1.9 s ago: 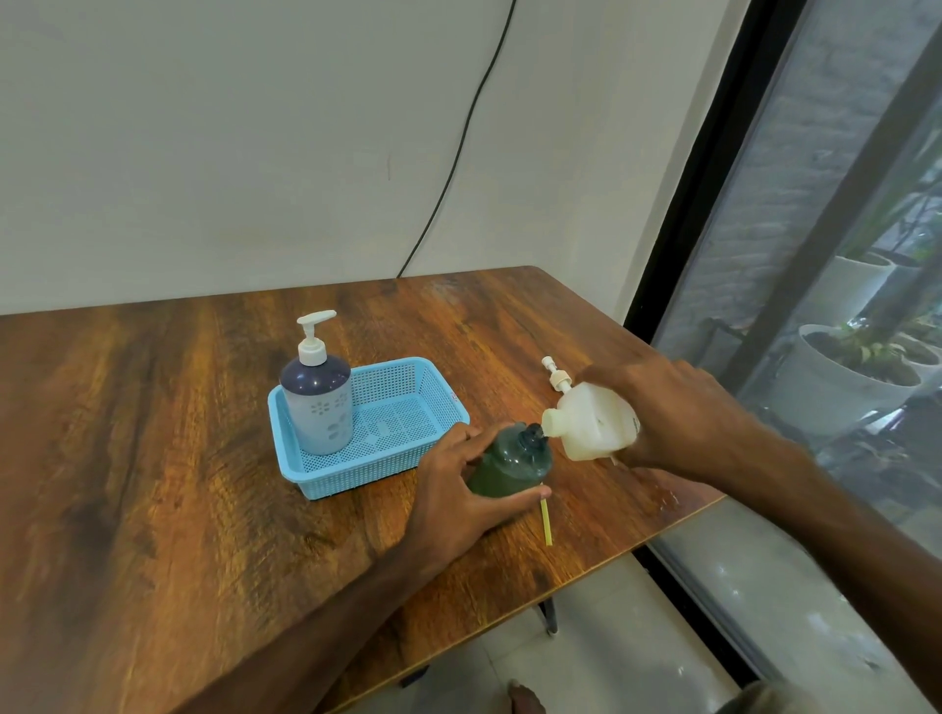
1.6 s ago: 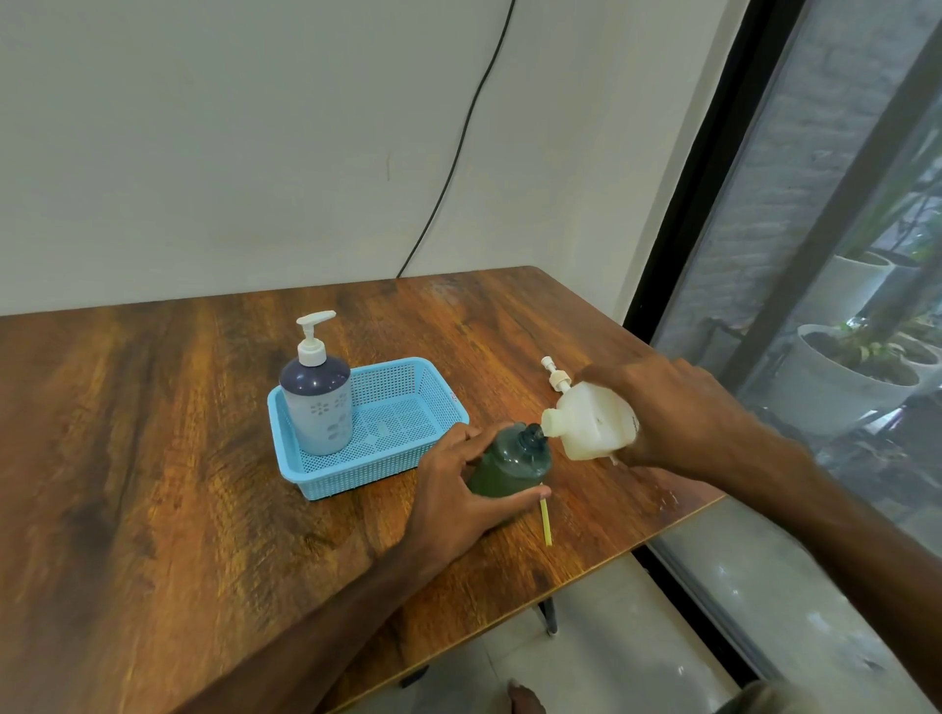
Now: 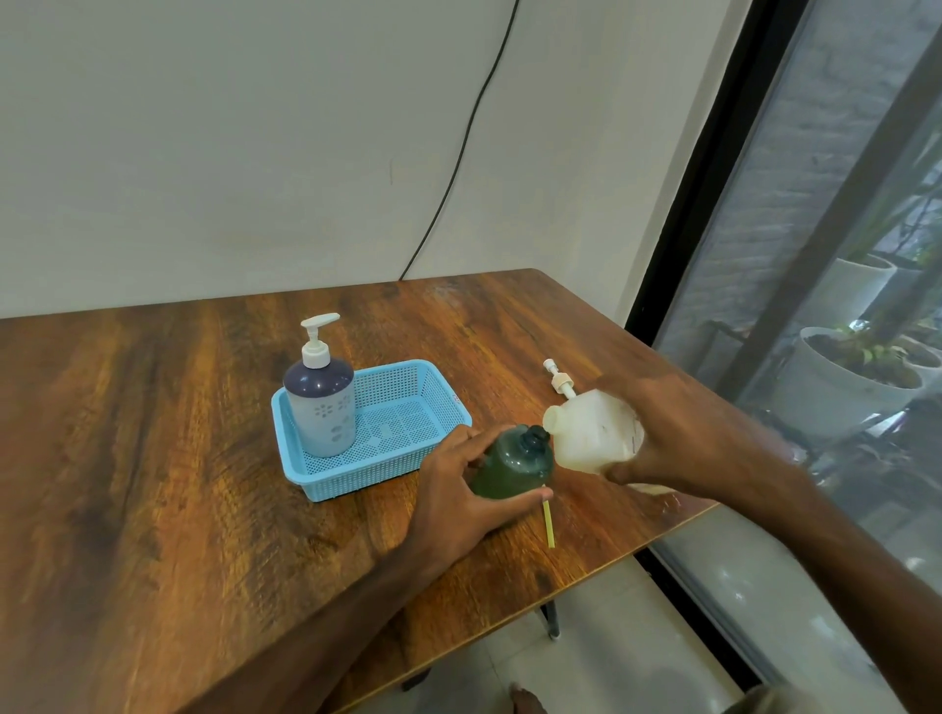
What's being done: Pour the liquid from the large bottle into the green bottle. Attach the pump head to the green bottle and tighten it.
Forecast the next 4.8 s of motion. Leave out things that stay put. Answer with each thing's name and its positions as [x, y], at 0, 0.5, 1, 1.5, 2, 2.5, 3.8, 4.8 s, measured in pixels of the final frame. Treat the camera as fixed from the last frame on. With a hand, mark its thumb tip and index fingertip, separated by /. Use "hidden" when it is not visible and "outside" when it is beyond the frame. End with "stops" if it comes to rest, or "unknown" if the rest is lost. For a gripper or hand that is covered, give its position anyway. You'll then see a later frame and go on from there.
large translucent white bottle: [606, 434] [618, 444] [613, 438] [634, 429] stops
green bottle: [512, 465] [507, 465] [508, 463] [506, 464] [499, 466] [495, 464] stops
green pump head with yellow tube: [548, 515] [548, 515] [548, 515] [548, 515] [540, 463] [563, 547] [563, 396] [513, 409]
left hand: [552, 491]/[518, 420] [541, 483]/[501, 423] [542, 485]/[500, 420] [542, 486]/[499, 422] [534, 486]/[493, 424] [531, 483]/[490, 423] stops
right hand: [594, 468]/[583, 381] [600, 465]/[629, 395] [592, 450]/[630, 396] [607, 442]/[675, 382] [530, 468]/[522, 433] [519, 464]/[513, 460] [549, 401]/[554, 357] [498, 433]/[509, 397]

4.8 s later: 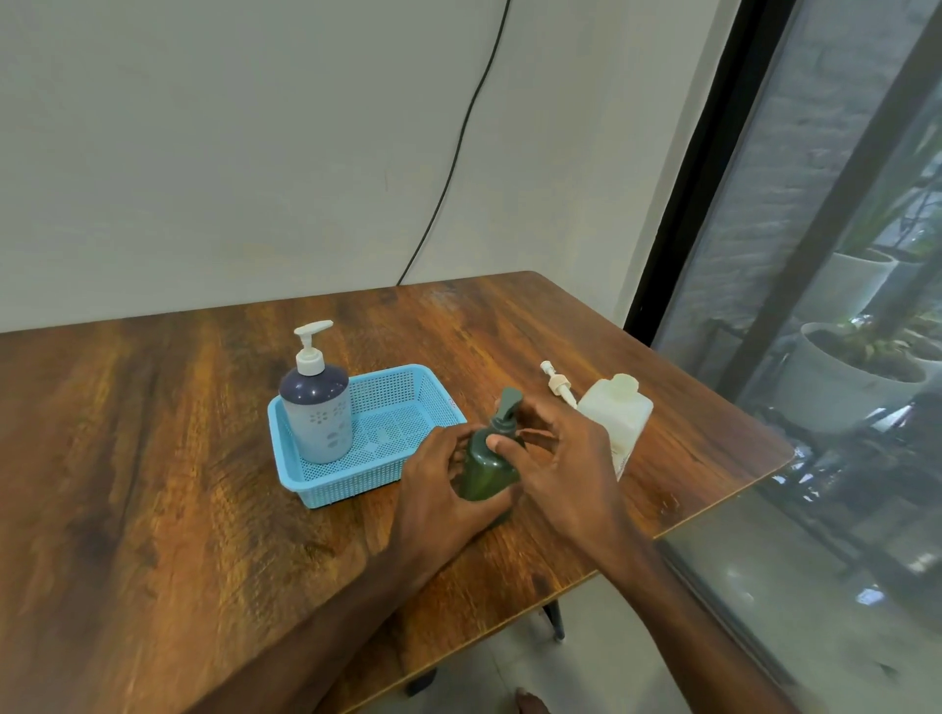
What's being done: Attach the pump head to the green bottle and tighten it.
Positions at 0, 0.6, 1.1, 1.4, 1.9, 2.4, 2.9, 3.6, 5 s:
green bottle: [487, 468] [497, 473] [507, 476] [504, 475] stops
left hand: [521, 486]/[485, 428] [516, 493]/[472, 404] [526, 433]/[509, 413] [507, 437]/[499, 397] [540, 431]/[509, 391] [512, 434]/[514, 400] [528, 431]/[511, 399] [533, 430]/[496, 388] [508, 439]/[511, 414]
right hand: [492, 437]/[502, 400] [479, 460]/[499, 407] [477, 477]/[489, 424] [478, 477]/[487, 426] [480, 482]/[489, 433] [477, 477]/[487, 425] [477, 477]/[490, 419] [477, 480]/[489, 426] [476, 480]/[491, 414]

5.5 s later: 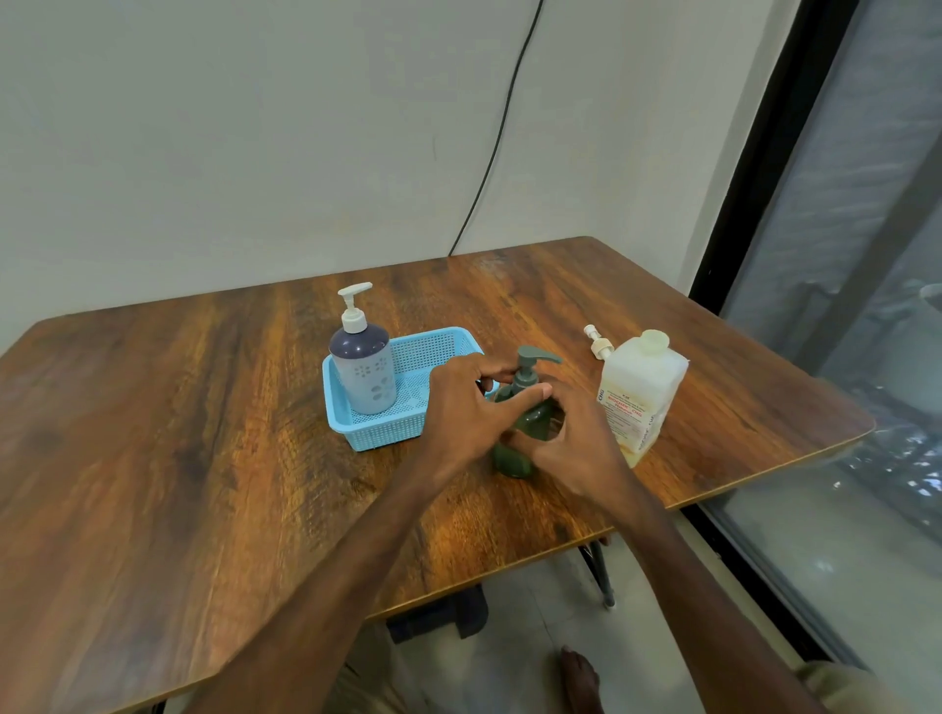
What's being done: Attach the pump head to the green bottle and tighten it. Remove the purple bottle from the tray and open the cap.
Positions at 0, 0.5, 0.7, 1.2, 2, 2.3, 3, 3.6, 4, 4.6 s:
green bottle: [523, 431] [521, 429] [520, 430] [519, 431] [520, 431] [526, 431] [533, 417] [538, 405] [549, 359] [544, 358]
green pump head with yellow tube: [527, 367] [529, 366] [529, 365] [529, 364] [526, 362] [529, 356] [529, 356] [537, 353] [548, 312] [550, 305]
left hand: [546, 385]/[536, 363] [537, 387]/[541, 372] [536, 386]/[542, 371] [535, 387]/[542, 372] [542, 387]/[528, 354] [541, 397]/[509, 348] [594, 409]/[589, 372] [570, 409]/[522, 364] [573, 367]/[533, 336] [401, 368]/[337, 340]
right hand: [499, 429]/[522, 377] [495, 428]/[518, 374] [495, 427]/[522, 371] [495, 429]/[521, 372] [516, 442]/[537, 372] [591, 426]/[593, 399] [622, 419]/[672, 370] [606, 418]/[668, 379] [602, 417]/[666, 380] [570, 409]/[609, 368]

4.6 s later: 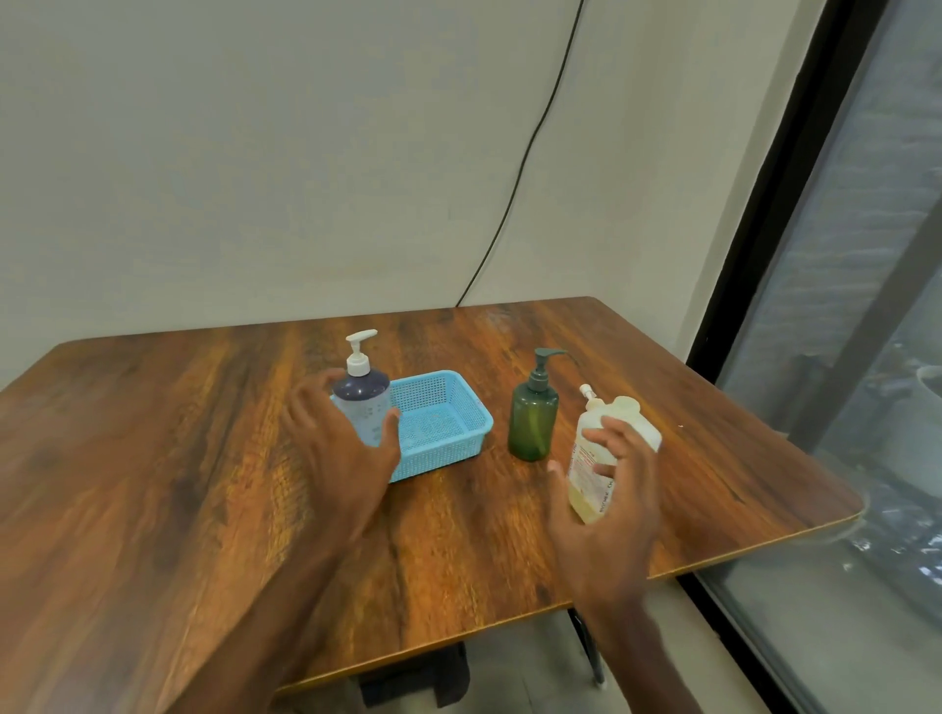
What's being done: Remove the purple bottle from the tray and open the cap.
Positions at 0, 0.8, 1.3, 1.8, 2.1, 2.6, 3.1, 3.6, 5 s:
purple bottle with white label: [364, 408] [423, 395] [501, 497] [507, 498] [512, 491] [498, 488] [495, 486] [497, 485] [529, 492]
white pump head with white tube: [358, 353] [418, 323] [494, 425] [500, 424] [505, 430] [506, 418] [516, 374] [494, 268] [435, 489]
left hand: [396, 414]/[339, 383] [449, 399]/[407, 348] [500, 441]/[514, 429] [556, 426]/[506, 424] [536, 447]/[532, 438] [519, 437]/[504, 413] [529, 395]/[510, 367] [491, 255]/[490, 243] [562, 489]/[538, 433]
right hand: [553, 466]/[590, 430] [462, 476]/[502, 417] [482, 526]/[497, 453] [465, 516]/[503, 454] [485, 514]/[503, 457] [470, 512]/[505, 446] [472, 517]/[507, 448] [474, 518]/[506, 451] [604, 505]/[624, 488]

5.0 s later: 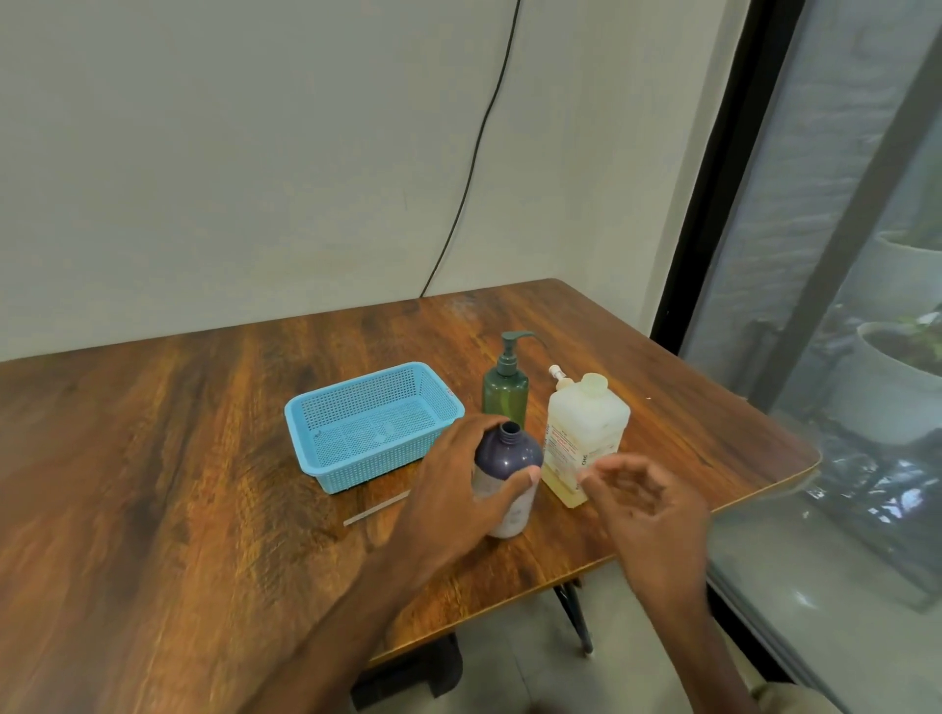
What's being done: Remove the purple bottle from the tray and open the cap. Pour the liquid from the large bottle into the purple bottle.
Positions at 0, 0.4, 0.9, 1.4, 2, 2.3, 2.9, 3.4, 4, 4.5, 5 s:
large translucent white bottle: [583, 436] [583, 435] [618, 438] [628, 449] [632, 443] [636, 437] [633, 428] [631, 422] stops
purple bottle with white label: [506, 478] [509, 471] [529, 470] stops
left hand: [538, 473]/[510, 420] [544, 485]/[511, 413] [564, 492]/[529, 418] [569, 497]/[538, 416] [569, 497]/[539, 415] [570, 497]/[538, 415] [572, 493]/[537, 412] stops
right hand: [579, 485]/[598, 466] [546, 452]/[605, 410] [602, 478]/[624, 433] [618, 481]/[642, 429] [628, 482]/[642, 408] [632, 474]/[637, 402] [632, 470]/[629, 391] [634, 468]/[624, 387] [624, 465]/[622, 383] [626, 453]/[618, 380] [624, 457]/[615, 378]

